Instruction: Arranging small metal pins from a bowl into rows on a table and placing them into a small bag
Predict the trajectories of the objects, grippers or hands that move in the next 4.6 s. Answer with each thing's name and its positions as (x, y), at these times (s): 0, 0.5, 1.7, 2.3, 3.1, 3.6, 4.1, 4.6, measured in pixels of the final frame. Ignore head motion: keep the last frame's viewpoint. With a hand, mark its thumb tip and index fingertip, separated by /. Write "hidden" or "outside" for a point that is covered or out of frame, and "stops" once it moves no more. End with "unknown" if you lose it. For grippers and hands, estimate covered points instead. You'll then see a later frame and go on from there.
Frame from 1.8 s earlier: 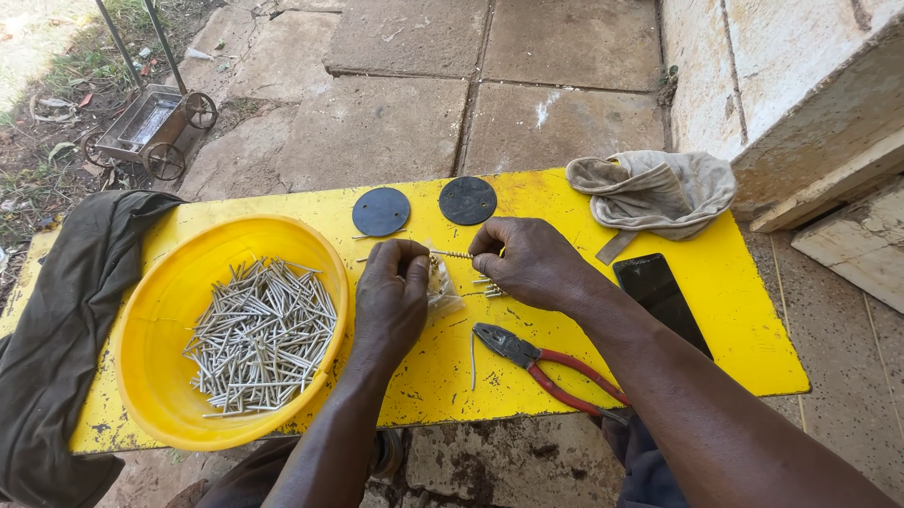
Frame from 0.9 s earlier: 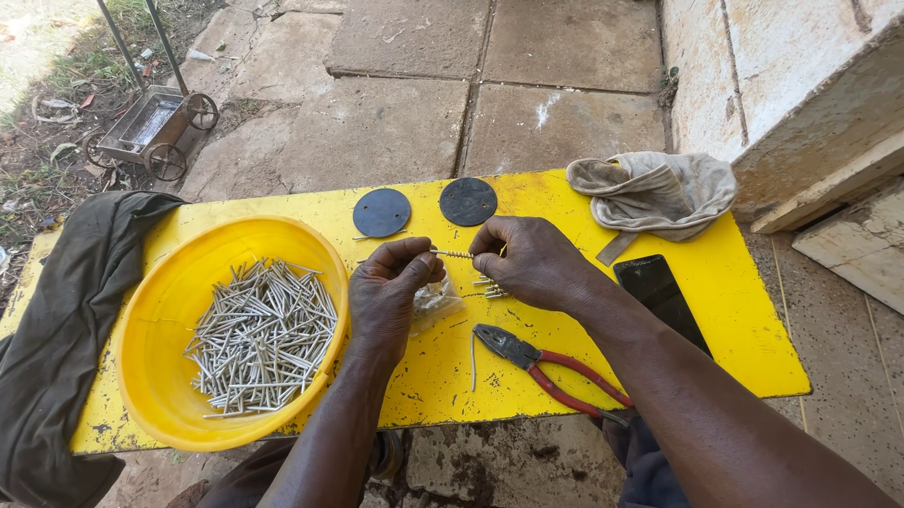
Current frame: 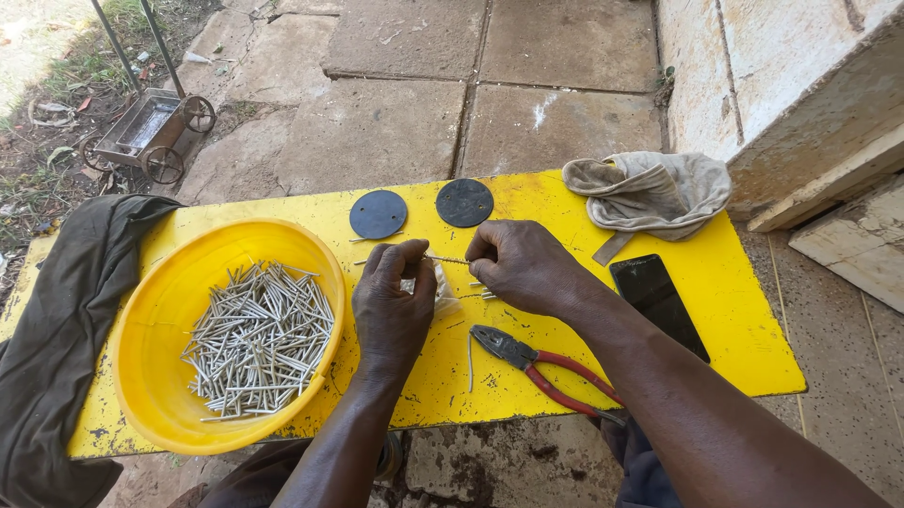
left hand: (423, 261)/(424, 244) (427, 255)/(421, 235) (438, 265)/(435, 248) (443, 268)/(445, 250) (430, 264)/(438, 244) (427, 256)/(434, 250) (434, 264)/(435, 261) (429, 262)/(436, 259)

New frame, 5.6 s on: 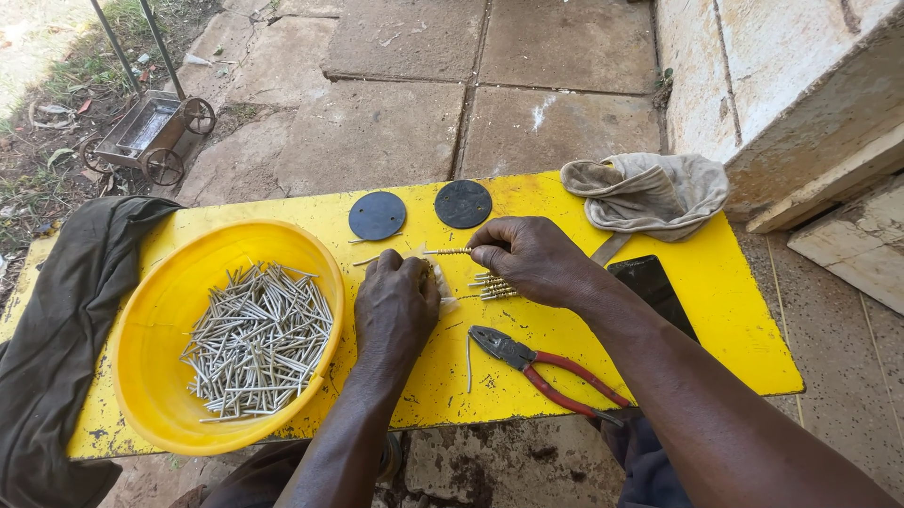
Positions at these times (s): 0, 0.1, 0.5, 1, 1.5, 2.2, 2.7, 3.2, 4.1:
beaded metal pin: (449, 251) (448, 254) (449, 254) (450, 255) (455, 253) (457, 261) (460, 262) (455, 256) (476, 256)
left hand: (428, 281)/(425, 274) (428, 279)/(427, 277) (427, 281)/(423, 275) (431, 277)/(429, 275) (424, 257)/(427, 250) (429, 261)/(433, 254) (432, 269)/(430, 261) (435, 261)/(430, 251) (447, 264)/(450, 262)
right hand: (482, 247)/(470, 249) (480, 249)/(469, 251) (483, 249)/(472, 251) (484, 251)/(473, 254) (488, 251)/(478, 253) (486, 255)/(479, 260) (488, 256)/(481, 259) (486, 256)/(474, 259) (509, 256)/(500, 251)

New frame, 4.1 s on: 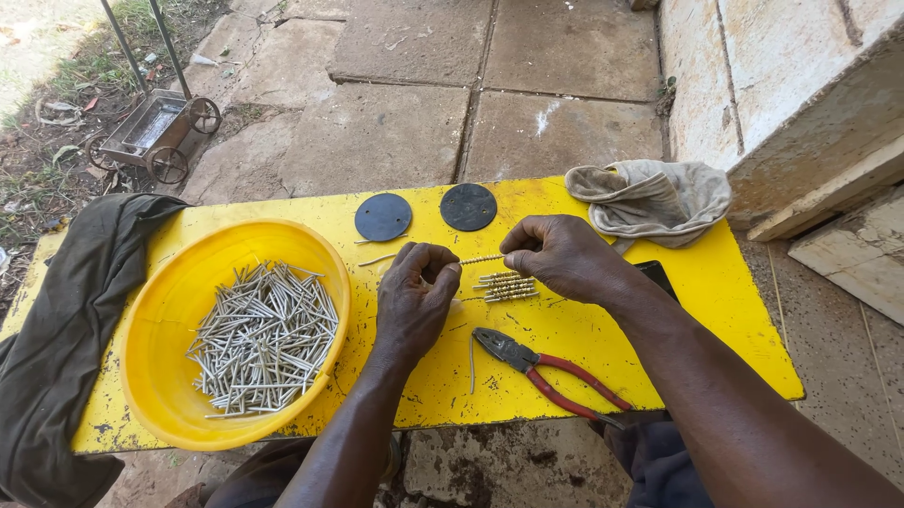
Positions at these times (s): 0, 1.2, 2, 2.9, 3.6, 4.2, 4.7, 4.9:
left hand: (453, 265)/(455, 264) (431, 282)/(431, 278) (431, 275)/(432, 272) (432, 273)/(433, 265) (437, 275)/(439, 266) (435, 270)/(441, 257) stops
right hand: (514, 259)/(505, 254) (518, 262)/(507, 258) (509, 263)/(503, 261) (501, 264)/(494, 261) (497, 268)/(488, 266) (498, 266)/(490, 264) stops

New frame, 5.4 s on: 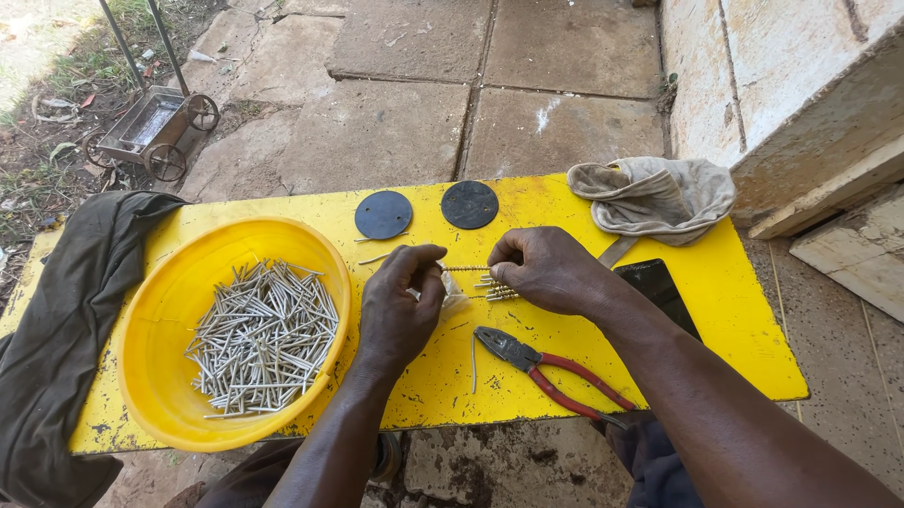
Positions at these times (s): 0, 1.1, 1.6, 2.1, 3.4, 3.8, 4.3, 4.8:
beaded metal pin: (468, 268) (484, 269) (492, 263) (507, 258) (502, 266) stops
left hand: (432, 268)/(444, 248) (462, 278)/(455, 277) (469, 271)/(466, 271) (487, 266)/(480, 261) (483, 272)/(477, 268) (482, 271)/(477, 268) (478, 270)/(475, 264) (466, 281)/(468, 276)
right hand: (497, 265)/(491, 265) (513, 261)/(504, 262) (522, 258)/(514, 256) (536, 255)/(528, 251) (530, 260)/(524, 259) (532, 259)/(523, 259) (536, 256)/(527, 255) (546, 269)/(536, 270)

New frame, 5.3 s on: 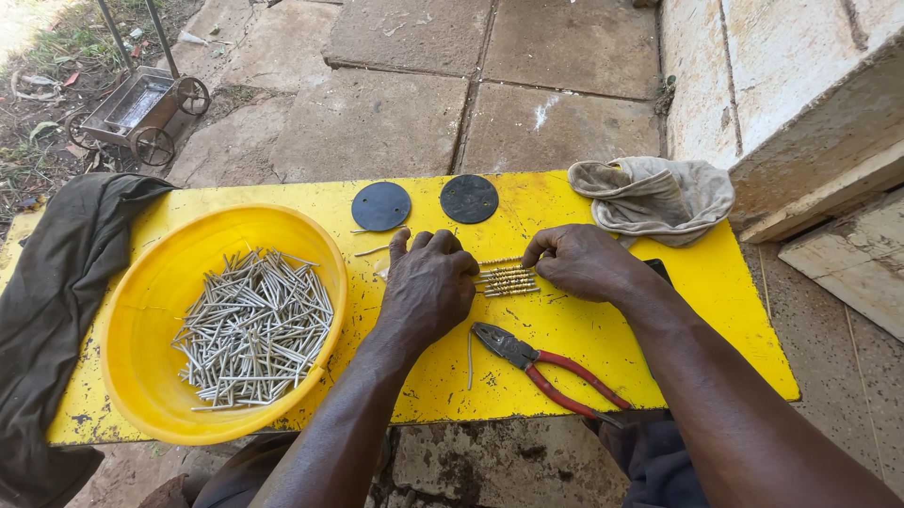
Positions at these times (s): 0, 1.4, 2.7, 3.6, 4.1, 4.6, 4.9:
left hand: (467, 281)/(475, 274) (466, 288)/(463, 283) (502, 299)/(469, 284) (502, 290)/(469, 269) (465, 270)/(473, 258) stops
right hand: (546, 265)/(531, 271) (552, 277)/(541, 278) (542, 298)/(544, 292) (537, 292)/(539, 283) (550, 246)/(525, 243) (547, 252)/(526, 254) (546, 251)/(527, 255)

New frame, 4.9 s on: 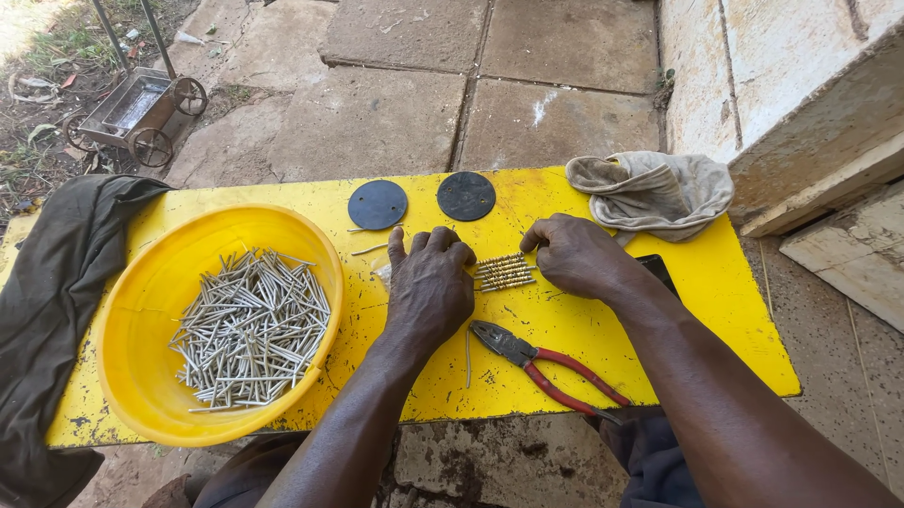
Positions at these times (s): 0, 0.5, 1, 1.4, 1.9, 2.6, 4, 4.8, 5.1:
left hand: (463, 270)/(471, 264) (460, 269)/(469, 257) (461, 268)/(471, 262) (461, 269)/(469, 265) (460, 271)/(469, 261) (419, 264)/(430, 250) (423, 373)/(427, 357) (250, 270)/(271, 254) (245, 279)/(273, 276)
right hand: (544, 248)/(524, 252) (543, 248)/(526, 249) (542, 249)/(526, 256) (542, 250)/(527, 256) (540, 248)/(528, 254) (514, 212)/(503, 211) (476, 301)/(471, 290) (448, 359)/(442, 350) (439, 355)/(428, 348)

